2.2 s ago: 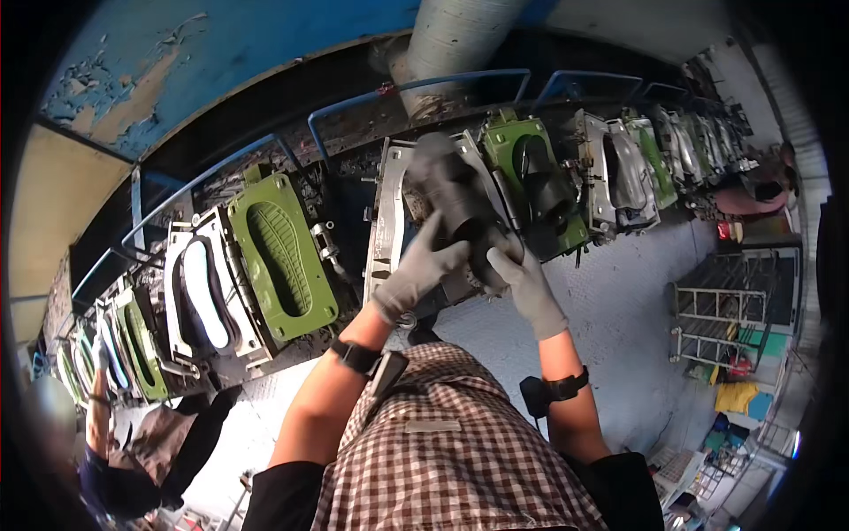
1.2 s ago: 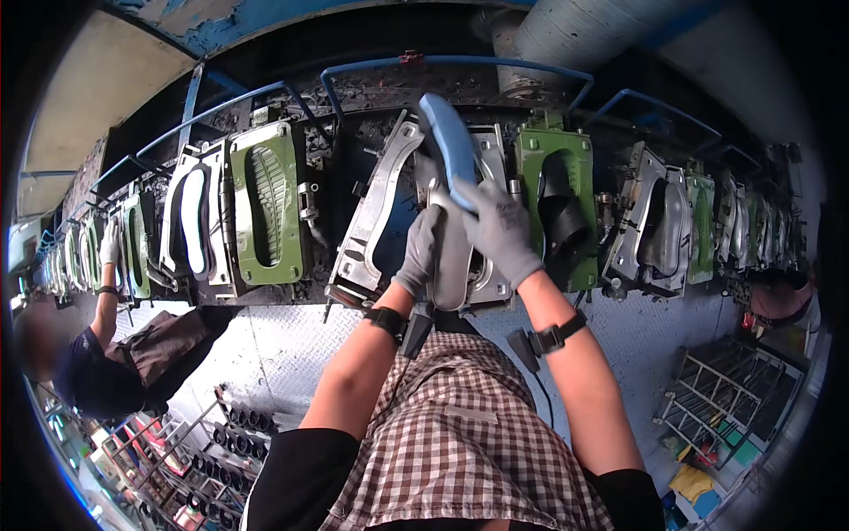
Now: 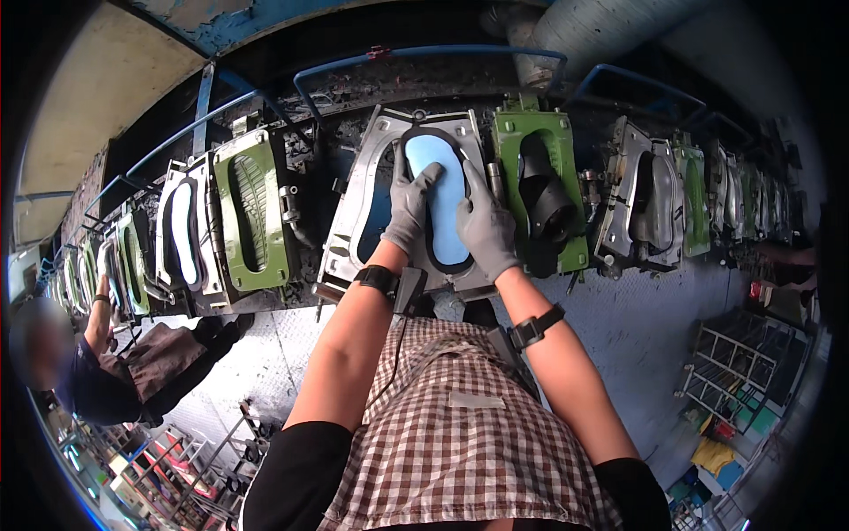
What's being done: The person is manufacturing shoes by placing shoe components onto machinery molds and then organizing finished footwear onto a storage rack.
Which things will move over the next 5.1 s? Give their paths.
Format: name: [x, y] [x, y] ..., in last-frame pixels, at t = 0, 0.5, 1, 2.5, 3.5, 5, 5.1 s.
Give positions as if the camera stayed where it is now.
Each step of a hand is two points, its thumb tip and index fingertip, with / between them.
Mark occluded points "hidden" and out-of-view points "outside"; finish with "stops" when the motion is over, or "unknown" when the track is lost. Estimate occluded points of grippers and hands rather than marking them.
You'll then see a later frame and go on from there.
black sandal upper with blue insole: [438, 199] [314, 198] stops
black sandal upper with blue insole: [544, 192] [535, 194] [695, 217] [648, 219] [602, 192] stops
black sandal upper with blue insole: hidden hidden hidden hidden hidden [535, 467] [601, 403]
black sandal upper with blue insole: hidden hidden hidden hidden hidden [550, 511] [585, 443]
left hand: [438, 167]/[408, 143] [539, 222]/[516, 183] [658, 200]/[638, 184] [650, 200]/[639, 199] [560, 446]/[544, 447] [527, 463]/[496, 475] [550, 416]/[537, 401]
right hand: [465, 201]/[467, 164] [573, 235]/[593, 206] [694, 243]/[694, 237] [648, 224]/[650, 211] [623, 255]/[611, 249] [538, 466]/[508, 461] [579, 423]/[569, 394]

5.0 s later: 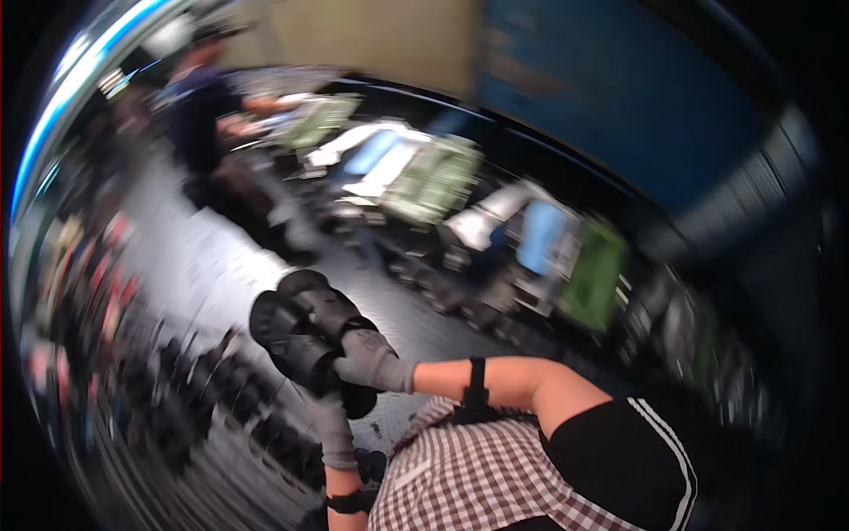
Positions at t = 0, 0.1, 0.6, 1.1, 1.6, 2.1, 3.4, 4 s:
black sandal upper with blue insole: [329, 316] [410, 292] [695, 349] [695, 347] [700, 295] [669, 325] [678, 327] [674, 319]
black sandal upper with blue insole: [292, 345] [380, 315] [633, 318] [731, 341] [731, 341] [731, 341] [731, 341] [739, 361]
left hand: [328, 374]/[299, 363] [383, 349]/[387, 348] [591, 335]/[587, 335] [683, 345]/[675, 321] [670, 309]/[663, 309] [642, 333]/[656, 344] [685, 311]/[670, 295] [724, 368]/[725, 351]
right hand: [333, 360]/[319, 316] [395, 335]/[404, 278] [679, 361]/[684, 354] [691, 369]/[689, 367] [693, 317]/[697, 306] [665, 348]/[665, 340] [689, 335]/[695, 321] [723, 393]/[720, 392]

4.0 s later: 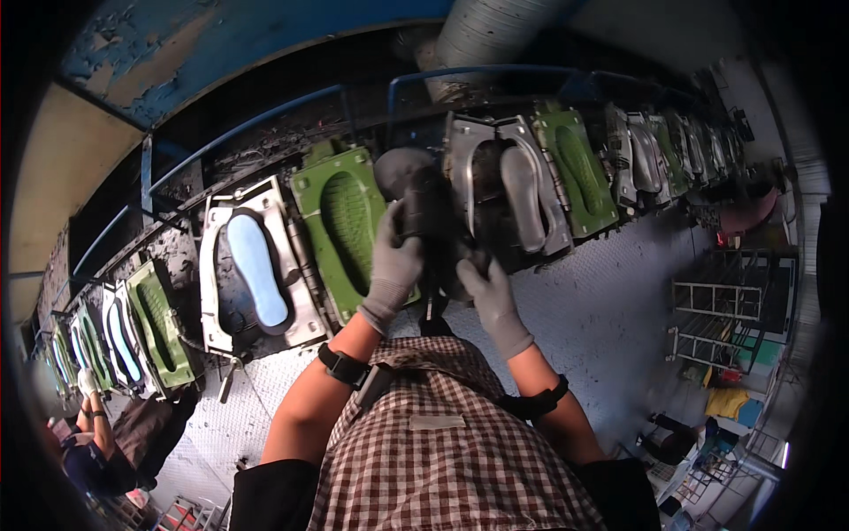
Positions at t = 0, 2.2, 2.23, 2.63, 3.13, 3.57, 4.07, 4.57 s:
black sandal upper with blue insole: [424, 219] [553, 177] [554, 176] [472, 247] stops
left hand: [420, 230]/[406, 198] [523, 180]/[503, 176] [525, 189]/[502, 182] [490, 307]/[464, 297] [487, 453]/[484, 449] [489, 436]/[488, 432] [456, 422]/[460, 413] [472, 426]/[472, 424]
right hand: [462, 264]/[468, 249] [537, 189]/[540, 189] [536, 193]/[538, 192] [531, 220]/[524, 214] [461, 375]/[450, 377] [433, 432]/[425, 429] [431, 431]/[421, 436] [444, 447]/[443, 447]

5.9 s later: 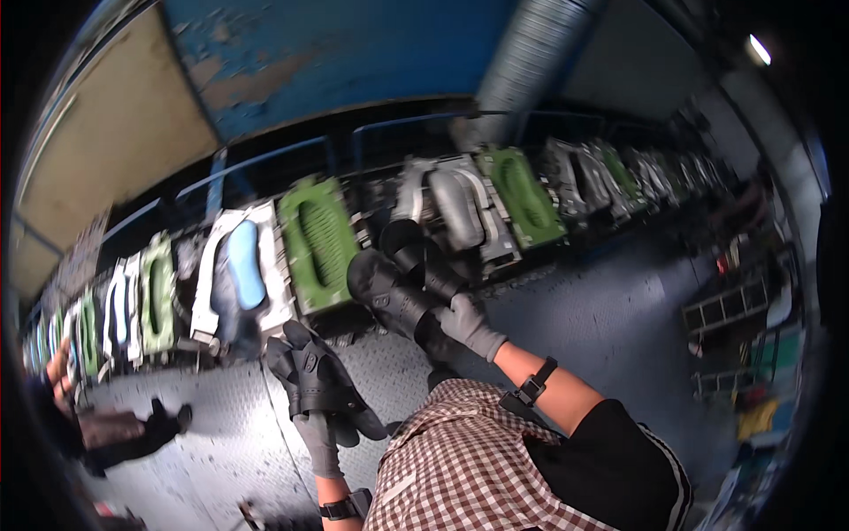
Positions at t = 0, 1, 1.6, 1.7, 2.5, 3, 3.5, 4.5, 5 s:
black sandal upper with blue insole: [318, 378] [582, 172] [475, 181] [470, 170] [445, 248] [455, 212] [459, 192] [458, 203] [458, 203]
black sandal upper with blue insole: hidden hidden hidden hidden hidden hidden [615, 170] [572, 173] [586, 194]
left hand: [314, 393]/[309, 380] [592, 173]/[585, 180] [429, 202]/[430, 214] [432, 204]/[438, 215] [440, 223]/[425, 222] [453, 191]/[422, 184] [479, 201]/[459, 192] [585, 225]/[581, 216] [591, 202]/[577, 201]
right hand: [429, 309]/[438, 307] [604, 205]/[612, 189] [506, 194]/[503, 189] [492, 188]/[492, 177] [461, 251]/[462, 233] [469, 212]/[465, 188] [615, 192]/[624, 195] [594, 192]/[586, 190] [594, 199]/[589, 192]

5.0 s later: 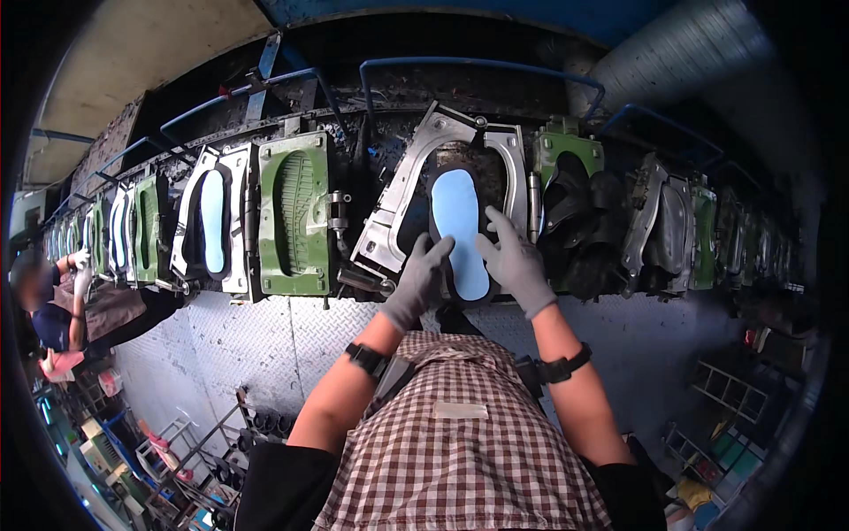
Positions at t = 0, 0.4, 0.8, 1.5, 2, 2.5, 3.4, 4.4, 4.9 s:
black sandal upper with blue insole: [459, 234] [475, 223] [489, 209] [478, 206] stops
black sandal upper with blue insole: [566, 210] [566, 210] [566, 210] [659, 216] [691, 233] [673, 215] [670, 246] [670, 233] [670, 233]
black sandal upper with blue insole: [600, 236] [600, 236] [600, 236] [718, 241] [721, 242] [721, 242] [721, 242] [708, 244] [749, 245]
left hand: [454, 253]/[450, 235] [473, 207]/[471, 198] [482, 213]/[447, 186] [653, 229]/[647, 209] [654, 208]/[645, 206] [633, 289]/[648, 265] [677, 229]/[657, 201] [689, 245]/[685, 223] [738, 252]/[733, 232]
right hand: [475, 248]/[483, 228] [488, 232]/[500, 202] [525, 228]/[527, 197] [717, 266]/[730, 258] [700, 259]/[695, 247] [670, 256]/[667, 243] [669, 253]/[676, 240] [732, 265]/[730, 250] [747, 262]/[745, 255]

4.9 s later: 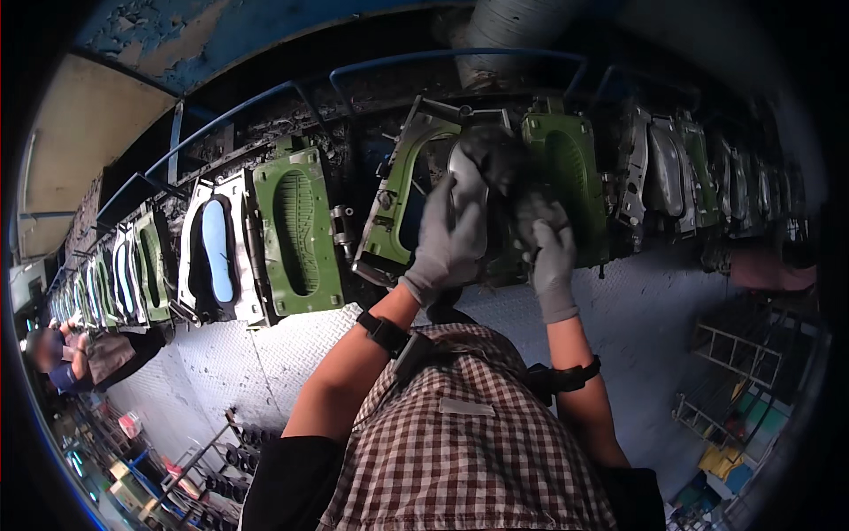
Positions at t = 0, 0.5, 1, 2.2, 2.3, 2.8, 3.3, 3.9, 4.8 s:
black sandal upper with blue insole: [511, 183] [481, 151] [463, 219] [480, 195] stops
bunch of black sandal uppers: hidden hidden hidden hidden [408, 473] [408, 473] [408, 473] [409, 471] [426, 463]
bunch of black sandal uppers: hidden hidden hidden hidden [373, 475] [373, 475] [373, 475] [374, 475] [380, 352]
left hand: [474, 210]/[448, 173] [466, 215]/[460, 205] [461, 287]/[460, 277] [449, 306]/[432, 299] [424, 356]/[421, 350] [462, 455]/[465, 449] [437, 463]/[438, 458] [411, 466]/[423, 457] [434, 463]/[440, 458]
right hand: [540, 221]/[543, 205] [483, 202]/[471, 181] [474, 293]/[465, 280] [487, 255]/[470, 238] [470, 291]/[450, 280] [407, 420]/[397, 418] [374, 433]/[368, 424] [380, 468]/[364, 468] [401, 351]/[412, 330]

